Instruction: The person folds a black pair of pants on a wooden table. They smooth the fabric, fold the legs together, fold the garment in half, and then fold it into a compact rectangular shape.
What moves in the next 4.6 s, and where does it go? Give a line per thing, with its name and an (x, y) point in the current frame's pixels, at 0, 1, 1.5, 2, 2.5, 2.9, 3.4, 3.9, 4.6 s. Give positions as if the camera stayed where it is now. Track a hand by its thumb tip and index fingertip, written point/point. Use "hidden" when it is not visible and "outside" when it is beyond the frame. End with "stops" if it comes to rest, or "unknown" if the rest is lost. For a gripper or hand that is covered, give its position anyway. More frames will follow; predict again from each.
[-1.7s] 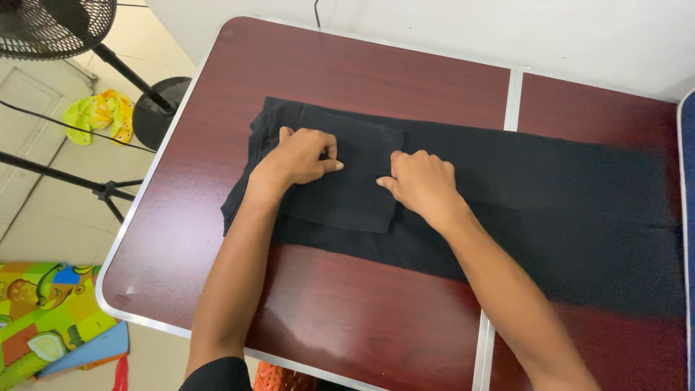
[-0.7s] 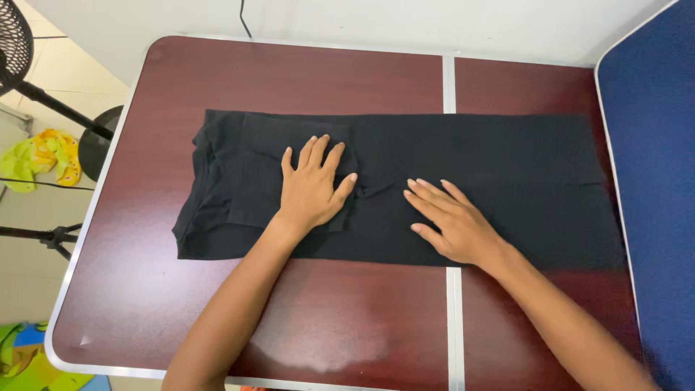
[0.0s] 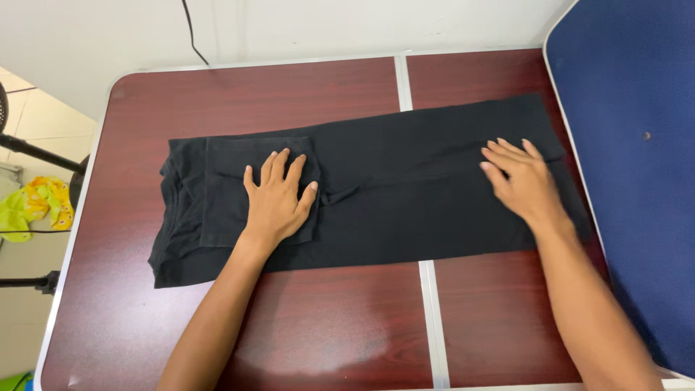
left hand: (315, 185)/(301, 156) (379, 179)/(369, 141) stops
right hand: (485, 163)/(484, 150) (479, 136)/(508, 108) (458, 140)/(478, 105) (510, 110)/(514, 92) (525, 88)/(531, 90) (528, 94)/(544, 84) (465, 110)/(474, 101) (486, 140)/(513, 108) (395, 211)/(404, 166)

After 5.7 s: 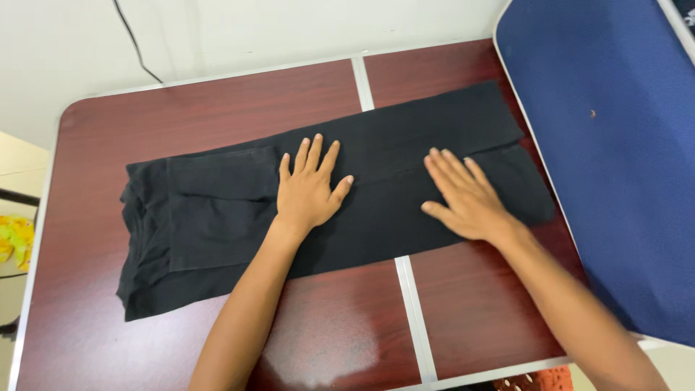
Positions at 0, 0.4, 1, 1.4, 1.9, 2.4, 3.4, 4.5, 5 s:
left hand: (349, 178)/(334, 141) (349, 177)/(335, 141) (379, 217)/(370, 174) (373, 218)/(365, 176) (375, 224)/(374, 186) (391, 243)/(381, 196) (395, 241)/(383, 194) unknown
right hand: (426, 204)/(433, 157) (472, 181)/(486, 144) (396, 234)/(398, 184) (436, 213)/(446, 166) (465, 197)/(483, 157) (387, 242)/(387, 190) (425, 211)/(437, 166) (439, 199)/(445, 159) (508, 202)/(532, 177)

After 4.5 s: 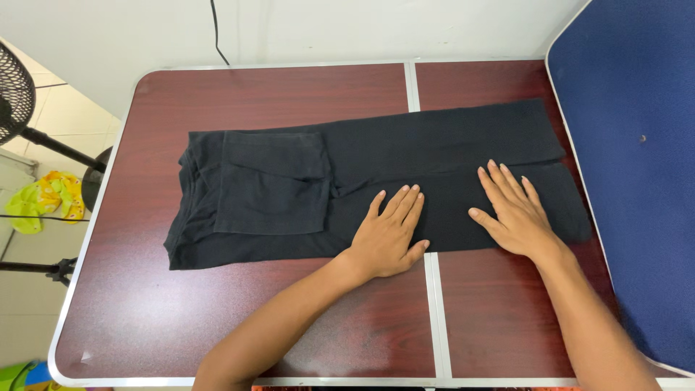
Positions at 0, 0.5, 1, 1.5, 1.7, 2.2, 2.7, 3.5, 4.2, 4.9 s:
black garment: (381, 186) (381, 186) (384, 183) (373, 185) (375, 186) (372, 191) (339, 195) stops
right hand: (472, 209)/(483, 171) (544, 221)/(573, 199) (570, 230)/(592, 246) (563, 226)/(581, 244) (569, 226)/(585, 228) (548, 227)/(563, 234) (469, 256)/(483, 248) (469, 201)/(479, 202) (439, 223)/(455, 186) (438, 230)/(455, 198)

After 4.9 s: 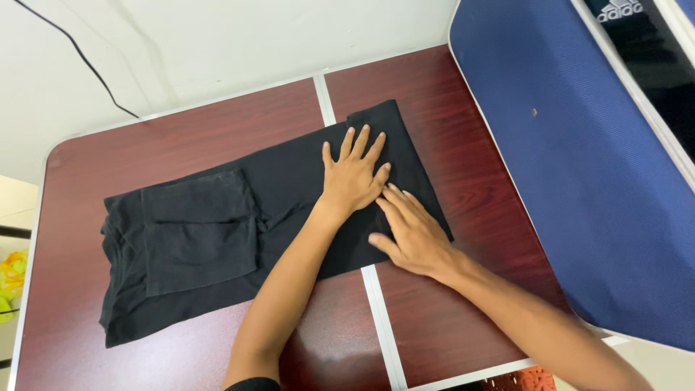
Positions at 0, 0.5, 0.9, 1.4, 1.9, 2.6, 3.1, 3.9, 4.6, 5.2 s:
left hand: (386, 167)/(381, 134) (415, 193)/(417, 148) (422, 143)/(403, 108) (398, 110)/(390, 85) (409, 157)/(409, 130) (386, 131)/(393, 106) (390, 135)/(390, 105) (383, 134)/(389, 106) stops
right hand: (372, 233)/(382, 197) (369, 238)/(401, 181) (369, 238)/(401, 176) (364, 271)/(386, 207) (385, 210)/(398, 178) (401, 260)/(410, 206) (360, 156)/(392, 114) (381, 250)/(413, 196) (370, 218)/(394, 167) (390, 215)/(407, 174)

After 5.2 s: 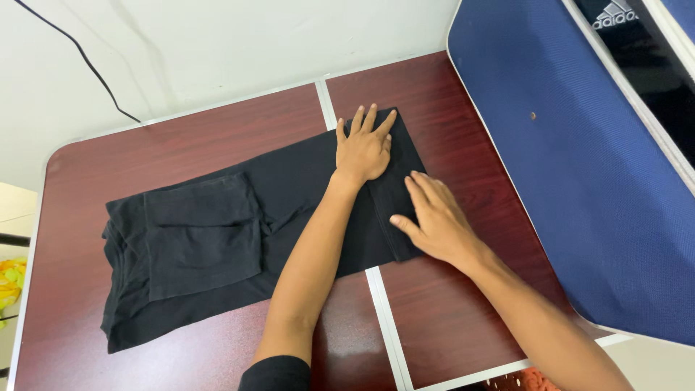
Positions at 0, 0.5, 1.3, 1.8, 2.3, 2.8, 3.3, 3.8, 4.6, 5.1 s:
black garment: (279, 223) (281, 218) (292, 212) (326, 193) (303, 210) (296, 213) (291, 209) (282, 213) (282, 211) (290, 215)
left hand: (388, 137)/(393, 111) (383, 136)/(393, 108) (387, 100)/(399, 99) (387, 87)/(399, 79) (325, 142)/(338, 132) (392, 265)/(390, 251) (389, 262)/(386, 260) (387, 266)/(384, 264) (322, 145)/(319, 139) (317, 127)/(313, 126)
right hand: (394, 217)/(412, 177) (425, 195)/(440, 199) (436, 207)/(452, 209) (467, 192)/(479, 192) (379, 268)/(380, 236) (427, 255)/(421, 231) (423, 247)/(423, 238) (346, 191)/(348, 153) (334, 132)/(334, 109) (336, 133)/(337, 111)

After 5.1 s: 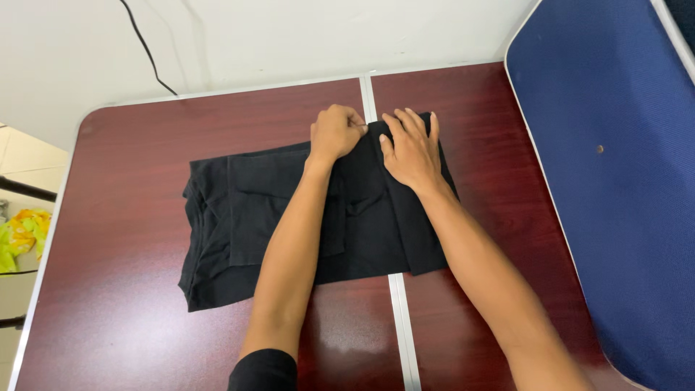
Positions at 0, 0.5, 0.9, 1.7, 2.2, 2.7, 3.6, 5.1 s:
left hand: (364, 128)/(359, 126) (373, 120)/(367, 123) (378, 127)/(370, 125) (381, 126)/(373, 124) (381, 124)/(373, 123) (408, 141)/(406, 133) (449, 130)/(441, 101) (422, 270)/(426, 268)
right hand: (383, 137)/(387, 115) (383, 142)/(386, 115) (408, 129)/(422, 105) (376, 281)/(391, 224) (398, 234)/(417, 186) (397, 274)/(415, 222) (390, 284)/(416, 218) (465, 261)/(481, 263)

